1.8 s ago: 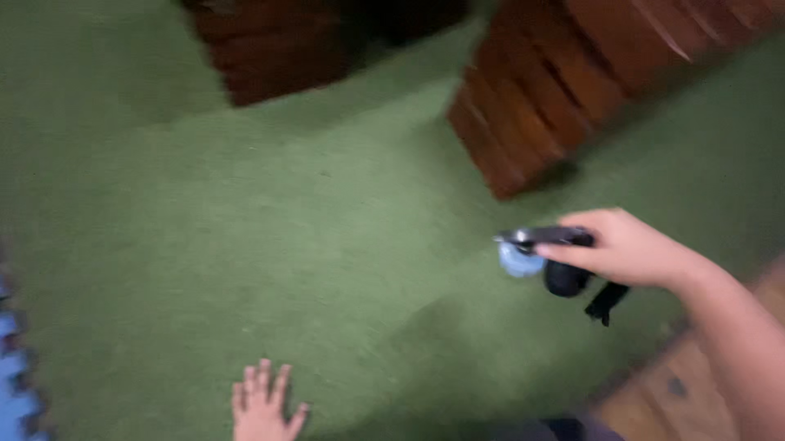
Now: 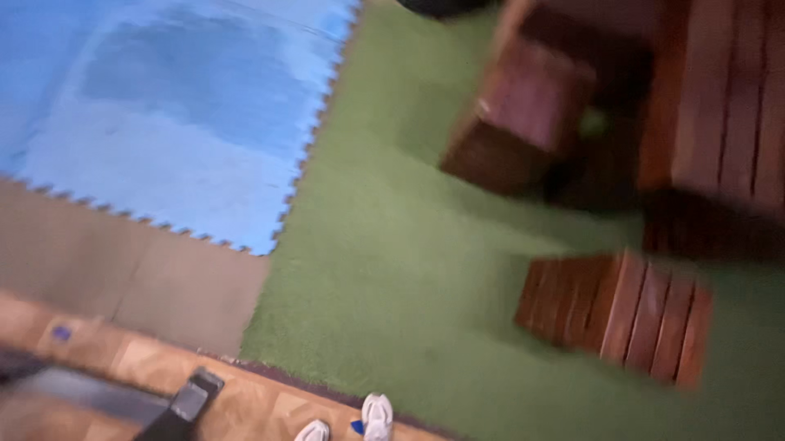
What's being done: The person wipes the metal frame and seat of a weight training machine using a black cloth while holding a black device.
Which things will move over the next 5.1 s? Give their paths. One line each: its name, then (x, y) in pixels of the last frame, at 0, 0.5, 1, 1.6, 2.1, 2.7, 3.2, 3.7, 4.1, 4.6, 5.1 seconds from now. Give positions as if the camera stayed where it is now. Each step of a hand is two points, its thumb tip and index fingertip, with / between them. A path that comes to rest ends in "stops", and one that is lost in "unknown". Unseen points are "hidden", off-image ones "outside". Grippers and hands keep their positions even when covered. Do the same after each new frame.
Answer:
blue spray bottle with black head: hidden hidden outside (448, 300) (362, 161) (357, 64) (331, 35) (280, 58) (255, 55) (256, 57) (281, 23)
black cloth: hidden hidden outside (519, 303) (464, 129) (411, 64) (326, 5) (262, 12) outside outside (228, 7)

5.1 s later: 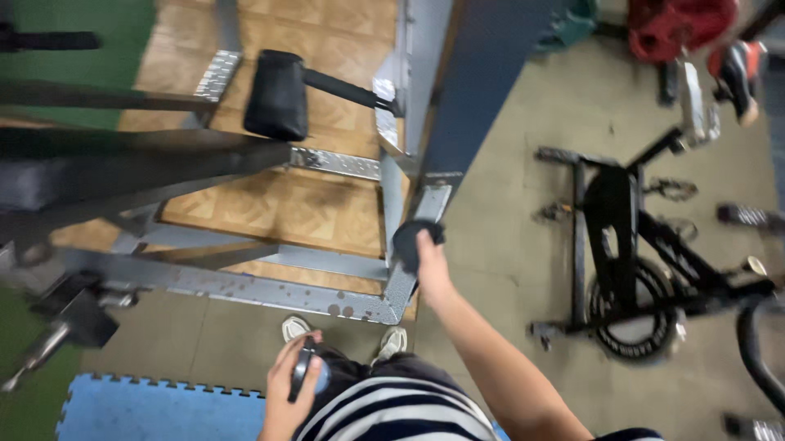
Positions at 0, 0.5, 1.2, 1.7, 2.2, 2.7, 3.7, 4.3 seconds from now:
blue spray bottle with black head: (304, 370) (291, 431) (217, 393) outside outside outside (193, 361) (236, 345)
black cloth: (416, 243) (426, 222) (366, 297) (274, 282) (263, 292) (350, 300) (410, 258) (416, 240)
left hand: (316, 366)/(320, 346) (312, 424)/(313, 408) (232, 398)/(238, 371) outside outside/(164, 427) outside/(135, 424) (211, 360)/(213, 343) (254, 347)/(260, 329)
right hand: (423, 242)/(420, 239) (435, 220)/(433, 223) (338, 317)/(339, 291) (260, 301)/(258, 273) (248, 306)/(248, 279) (342, 326)/(351, 293) (396, 272)/(428, 241) (422, 238)/(422, 239)

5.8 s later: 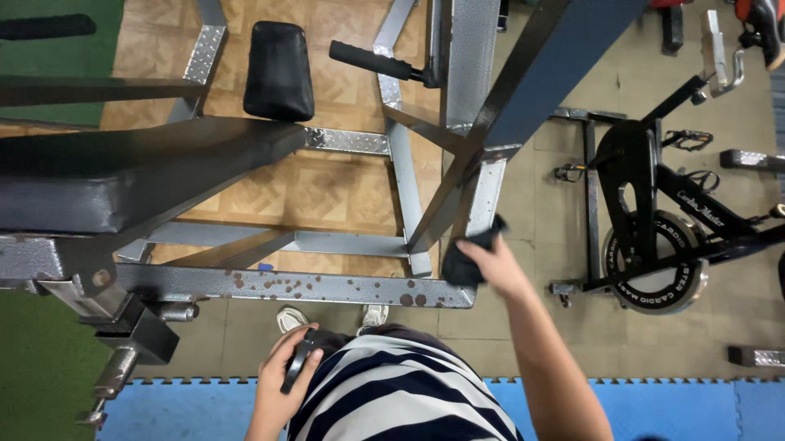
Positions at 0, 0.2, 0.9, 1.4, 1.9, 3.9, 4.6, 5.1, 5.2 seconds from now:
blue spray bottle with black head: (298, 360) (306, 354) (295, 352) (302, 343) (280, 362) outside outside outside outside
black cloth: (471, 256) (476, 202) (467, 238) (461, 233) (473, 240) (236, 284) (282, 288) (56, 382) (76, 357)
left hand: (319, 358)/(316, 339) (326, 355)/(324, 334) (317, 351)/(307, 332) (328, 347)/(325, 323) (299, 362)/(295, 341) outside outside outside/(41, 418) outside/(30, 421)
right hand: (461, 250)/(471, 240) (463, 215)/(495, 200) (454, 255)/(463, 212) (438, 262)/(453, 262) (485, 228)/(464, 235) (283, 312)/(242, 266) (272, 336)/(271, 319) outside/(43, 326) (75, 432)/(81, 309)

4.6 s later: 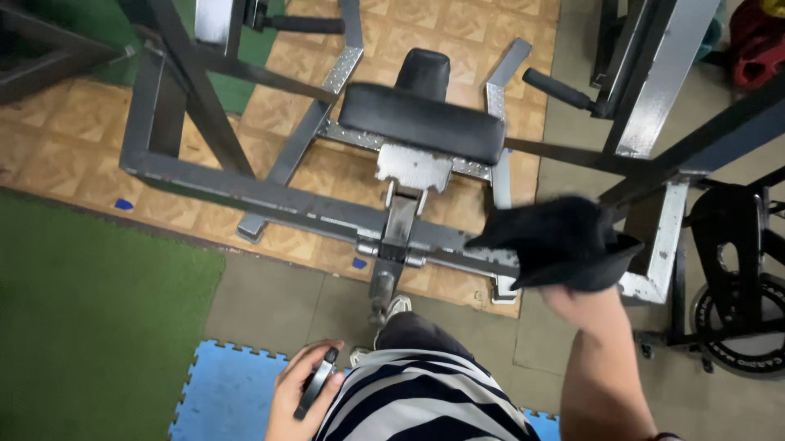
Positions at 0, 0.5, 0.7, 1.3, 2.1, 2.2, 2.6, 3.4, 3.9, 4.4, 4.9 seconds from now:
blue spray bottle with black head: (316, 382) (388, 324) (376, 318) (270, 303) (247, 303) (248, 304) (242, 304) (251, 302) (254, 307) (232, 314) (198, 310)
black cloth: (562, 245) (463, 267) (455, 257) (400, 140) (377, 137) (373, 134) (480, 163) (435, 164) (380, 143) (404, 154) (409, 159)
left hand: (340, 375)/(339, 352) (411, 315)/(404, 302) (405, 312)/(399, 302) (300, 305)/(305, 296) (270, 309)/(281, 298) (269, 311)/(281, 301) (259, 310)/(262, 298) (269, 307)/(277, 298) (277, 312)/(286, 299) (255, 315)/(262, 303) (220, 315)/(230, 303)
right hand: (541, 285)/(543, 270) (471, 306)/(433, 229) (472, 308)/(445, 225) (336, 173)/(397, 86) (366, 131)/(405, 91) (340, 158)/(377, 105) (488, 148)/(515, 126) (415, 188)/(447, 143) (324, 161)/(334, 103) (394, 153)/(426, 99) (363, 166)/(392, 114)

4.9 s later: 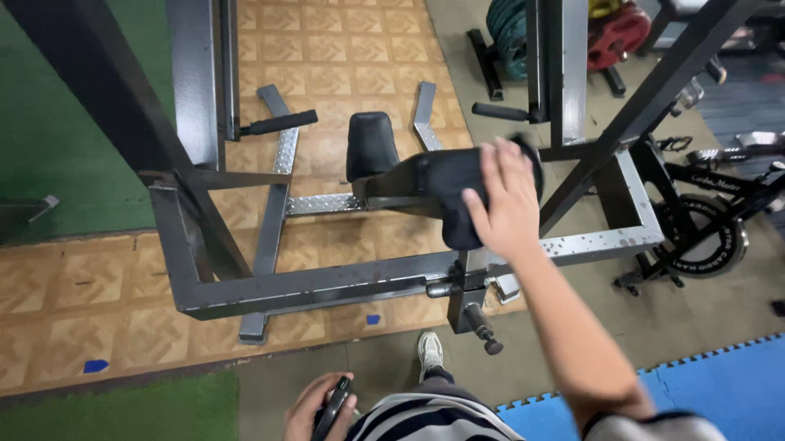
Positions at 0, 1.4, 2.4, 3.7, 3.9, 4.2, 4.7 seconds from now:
blue spray bottle with black head: (331, 408) (313, 427) (420, 407) (408, 385) (411, 390) (410, 391) (401, 407)
black cloth: (488, 196) (474, 251) (469, 265) (483, 286) (478, 288) (476, 287) (475, 273)
left hand: (356, 402)/(355, 388) (334, 423)/(331, 405) (439, 396)/(434, 384) (432, 380)/(429, 367) (433, 383)/(430, 369) (433, 385)/(430, 373) (423, 396)/(418, 385)
right hand: (449, 215)/(459, 167) (489, 256)/(481, 258) (482, 269)/(474, 271) (475, 285)/(470, 256) (470, 281)/(462, 259) (475, 289)/(469, 263) (489, 268)/(481, 251)

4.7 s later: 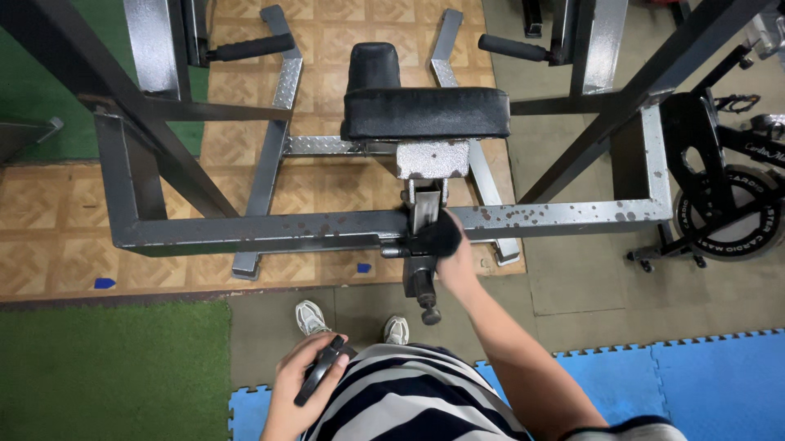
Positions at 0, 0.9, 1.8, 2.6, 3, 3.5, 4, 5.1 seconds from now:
blue spray bottle with black head: (320, 370) (357, 348) (347, 365) (326, 373) (280, 354) (254, 350) (236, 358) (240, 359)
black cloth: (434, 238) (475, 287) (426, 264) (417, 305) (456, 327) (434, 306) (476, 339) (426, 262)
left hand: (344, 362)/(345, 349) (377, 348)/(370, 341) (369, 362)/(363, 349) (347, 370)/(343, 355) (301, 358)/(305, 341) (273, 355)/(278, 339) (255, 362)/(261, 350) (258, 364)/(265, 347)
right hand: (449, 234)/(447, 213) (496, 276)/(471, 258) (425, 269)/(444, 219) (423, 284)/(401, 291) (445, 317)/(427, 314) (428, 295)/(433, 307) (519, 353)/(484, 324) (410, 263)/(462, 240)

